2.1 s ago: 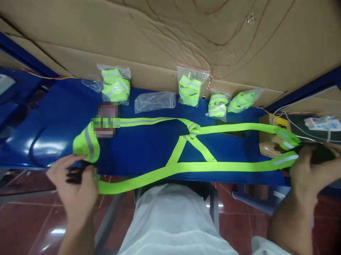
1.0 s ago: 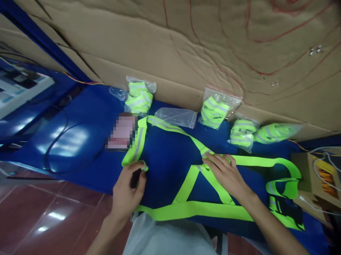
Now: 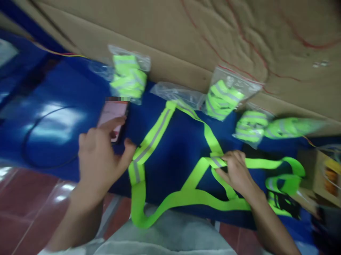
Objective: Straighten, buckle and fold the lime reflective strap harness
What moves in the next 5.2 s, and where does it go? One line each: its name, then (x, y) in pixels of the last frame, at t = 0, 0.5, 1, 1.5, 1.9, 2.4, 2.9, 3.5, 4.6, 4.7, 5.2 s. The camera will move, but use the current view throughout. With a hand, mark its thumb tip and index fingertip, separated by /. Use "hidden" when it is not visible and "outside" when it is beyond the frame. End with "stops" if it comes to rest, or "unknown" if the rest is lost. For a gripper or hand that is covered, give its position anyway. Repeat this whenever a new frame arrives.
lime reflective strap harness: (214, 163) (216, 163) (214, 162) (214, 166) (212, 162) (205, 165) (198, 152) (195, 154) (222, 164) (222, 168) (226, 165)
left hand: (134, 145)/(129, 127) (188, 197)/(196, 176) (180, 192)/(191, 175) (174, 190)/(186, 178) (204, 192)/(213, 177) (204, 154)/(218, 148) (180, 124)/(189, 115) (193, 149)/(210, 150) (186, 151)/(190, 151) (184, 151)/(192, 144) (150, 140)/(158, 128)
right hand: (215, 167)/(217, 163) (235, 165)/(233, 158) (245, 166)/(233, 157) (253, 159)/(246, 171) (226, 157)/(222, 143) (228, 162)/(224, 156) (247, 161)/(240, 158) (209, 185)/(202, 170) (227, 154)/(224, 154) (228, 152)/(227, 153) (230, 153)/(227, 140)

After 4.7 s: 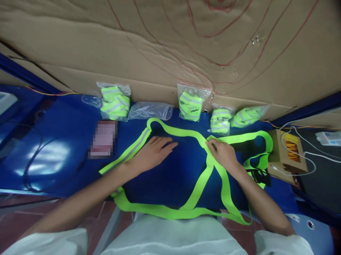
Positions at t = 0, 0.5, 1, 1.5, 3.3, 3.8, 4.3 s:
lime reflective strap harness: (210, 160) (211, 157) (209, 156) (211, 160) (202, 172) (200, 171) (199, 175)
left hand: (169, 149)/(175, 143) (139, 145)/(145, 135) unknown
right hand: (207, 144)/(209, 145) (209, 145)/(204, 134) (281, 168)/(284, 156) (268, 182)/(275, 170) (294, 205)/(296, 198) (254, 197)/(252, 187) unknown

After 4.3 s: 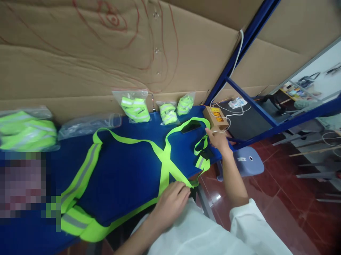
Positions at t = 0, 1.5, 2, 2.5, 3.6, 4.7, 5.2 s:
lime reflective strap harness: (166, 160) (170, 162) (179, 161) (177, 165) (174, 168) (171, 174) (173, 173)
left hand: (189, 195)/(192, 194) (199, 161)/(201, 160) (198, 164)/(199, 157) (199, 153)/(196, 149) (198, 166)/(199, 152) unknown

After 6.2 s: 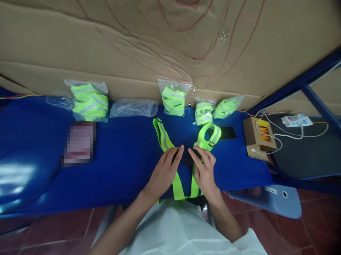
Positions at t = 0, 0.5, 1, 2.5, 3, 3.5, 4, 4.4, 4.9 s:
lime reflective strap harness: (184, 166) (187, 164) (186, 170) (178, 135) (171, 135) (177, 141) (175, 142) (181, 139) (194, 143)
left hand: (170, 163)/(184, 147) (183, 168)/(189, 150) (178, 179)/(184, 157) (198, 126)/(182, 37) (180, 115)/(178, 43) (193, 107)/(195, 91) (188, 105)/(182, 105) (198, 116)/(199, 107) (163, 100)/(171, 51)
right hand: (199, 162)/(189, 150) (195, 162)/(192, 149) (200, 162)/(195, 152) (176, 136)/(161, 90) (181, 86)/(179, 76) (178, 92)/(176, 74) (186, 91)/(187, 76) (197, 75)/(192, 83) (209, 93)/(200, 86)

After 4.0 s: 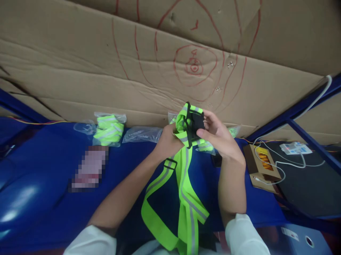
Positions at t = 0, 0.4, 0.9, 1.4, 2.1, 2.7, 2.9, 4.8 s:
lime reflective strap harness: (184, 170) (188, 168) (200, 173) (183, 179) (171, 172) (185, 165) (185, 166) (179, 171)
left hand: (195, 138)/(189, 137) (203, 147)/(203, 139) (177, 137)/(183, 103) (184, 148)/(190, 135) (160, 133)/(164, 122) (190, 136)/(193, 124) (193, 133)/(196, 119) (189, 137)/(190, 123)
right hand: (195, 131)/(194, 118) (202, 119)/(198, 122) (211, 131)/(204, 125) (200, 129)/(193, 114) (191, 135)/(186, 121) (206, 117)/(195, 107) (200, 119)/(190, 108) (184, 130)/(178, 116)

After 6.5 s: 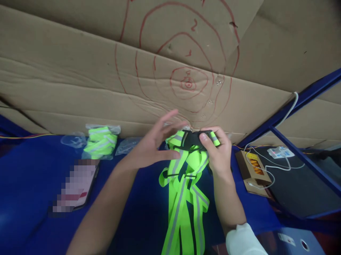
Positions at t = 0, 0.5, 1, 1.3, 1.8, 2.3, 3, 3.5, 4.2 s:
lime reflective strap harness: (186, 183) (188, 182) (185, 182) (185, 184) (181, 181) (184, 180) (179, 178) (183, 179) (169, 176)
left hand: (180, 158)/(179, 114) (197, 153)/(197, 144) (193, 145)/(194, 141) (187, 137)/(192, 139) (185, 140)/(191, 142) (192, 146)/(196, 144) (193, 147)/(196, 148) (194, 151)/(201, 152) (183, 147)/(186, 139)
right hand: (201, 135)/(202, 133) (199, 128)/(199, 127) (193, 137)/(191, 133) (190, 136)/(189, 125) (200, 144)/(192, 128) (191, 135)/(191, 134) (200, 129)/(201, 126) (202, 128)/(202, 124) (201, 152)/(194, 130)

